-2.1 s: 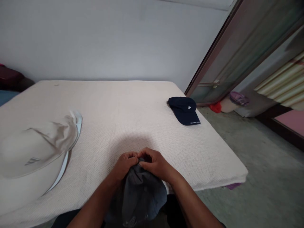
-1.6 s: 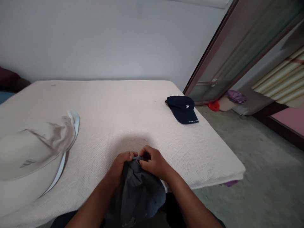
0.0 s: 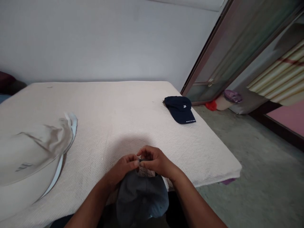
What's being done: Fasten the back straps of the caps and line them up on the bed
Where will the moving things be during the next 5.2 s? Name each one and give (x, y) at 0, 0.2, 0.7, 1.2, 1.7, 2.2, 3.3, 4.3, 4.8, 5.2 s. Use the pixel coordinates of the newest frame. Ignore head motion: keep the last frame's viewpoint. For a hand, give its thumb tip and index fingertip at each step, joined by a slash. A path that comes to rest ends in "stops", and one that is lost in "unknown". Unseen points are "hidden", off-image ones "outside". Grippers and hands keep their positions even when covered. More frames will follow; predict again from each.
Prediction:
gray denim cap with lettering: (142, 198) (140, 196) (139, 176) (115, 154) (142, 117) (157, 107) (156, 110) stops
beige baseball cap: (29, 167) (29, 167) (29, 167) (29, 167) (29, 167) (29, 167) (29, 167) (29, 167) (32, 164) (37, 163)
left hand: (141, 163)/(142, 164) (133, 155)/(133, 160) (127, 153)/(136, 154) unknown
right hand: (140, 164)/(138, 157) (140, 161)/(137, 156) (150, 144)/(151, 144) (150, 156)/(145, 155) (163, 121)/(163, 121) (168, 114)/(171, 117) (157, 132)/(158, 132) stops

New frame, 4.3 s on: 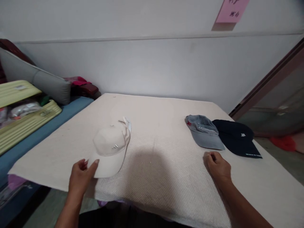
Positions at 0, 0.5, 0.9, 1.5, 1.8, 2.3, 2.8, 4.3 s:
beige baseball cap: (109, 148) (112, 147) (112, 148) (115, 144) (138, 134) (181, 177) (172, 185) (178, 198)
left hand: (99, 160)/(86, 159) (97, 157)/(88, 155) (104, 156)/(89, 151) (104, 147)/(100, 149) (130, 144)/(127, 142) (169, 188)/(176, 172) (157, 165)/(159, 156) (175, 162)/(176, 162)
right hand: (207, 154)/(207, 156) (207, 154)/(207, 156) (207, 154)/(207, 156) (208, 154)/(207, 156) (209, 155)/(209, 156) (206, 154)/(197, 152) (188, 189)/(183, 182) (198, 157)/(196, 161)

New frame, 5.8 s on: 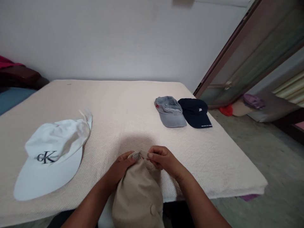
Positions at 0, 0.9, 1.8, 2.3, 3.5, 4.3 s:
beige baseball cap: (138, 193) (138, 195) (139, 196) (140, 197) (141, 200) (141, 203)
left hand: (139, 156)/(142, 158) (140, 158)/(142, 160) (141, 159)/(145, 163) (142, 160)/(144, 165) (143, 161)/(145, 168) (143, 159)/(145, 161)
right hand: (148, 154)/(150, 160) (146, 156)/(150, 162) (146, 157)/(150, 161) (147, 158)/(152, 162) (147, 162)/(149, 162) (145, 159)/(146, 159)

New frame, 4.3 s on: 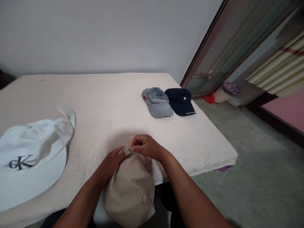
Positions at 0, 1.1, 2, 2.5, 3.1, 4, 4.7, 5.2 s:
left hand: (130, 150)/(133, 152) (131, 152)/(136, 153) (130, 152)/(134, 152) (131, 153)/(136, 154) (130, 150)/(135, 159) (128, 159)/(133, 158) (127, 151)/(132, 158) (129, 151)/(136, 155)
right hand: (132, 149)/(133, 149) (132, 150)/(135, 150) (132, 151)/(134, 150) (131, 151)/(135, 151) (131, 150)/(134, 150) (128, 147)/(126, 149) (130, 151)/(128, 149) (129, 151)/(128, 151)

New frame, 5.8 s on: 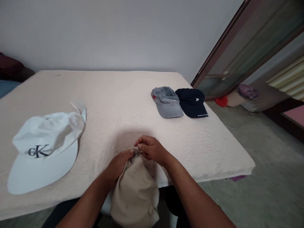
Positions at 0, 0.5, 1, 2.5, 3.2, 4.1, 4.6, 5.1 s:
left hand: (135, 150)/(140, 156) (138, 150)/(142, 155) (140, 154)/(142, 157) (139, 153)/(139, 148) (139, 157)/(139, 153) (137, 161)/(139, 158) (135, 153)/(144, 159) (127, 152)/(133, 154)
right hand: (137, 146)/(136, 147) (137, 143)/(136, 147) (137, 144)/(134, 146) (138, 146)/(136, 141) (142, 151)/(140, 145) (138, 157)/(135, 153) (137, 157)/(136, 154) (140, 153)/(137, 156)

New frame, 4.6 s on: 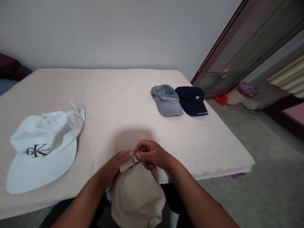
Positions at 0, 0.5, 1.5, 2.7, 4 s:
beige baseball cap: (138, 194) (137, 189) (115, 157) (139, 101) (139, 102)
left hand: (134, 152)/(144, 158) (126, 151)/(132, 153) (76, 132)/(81, 119) (108, 140)/(109, 139) unknown
right hand: (136, 156)/(135, 153) (139, 152)/(137, 155) (139, 156)/(128, 146) (150, 106)/(150, 104) (78, 157)/(74, 155)

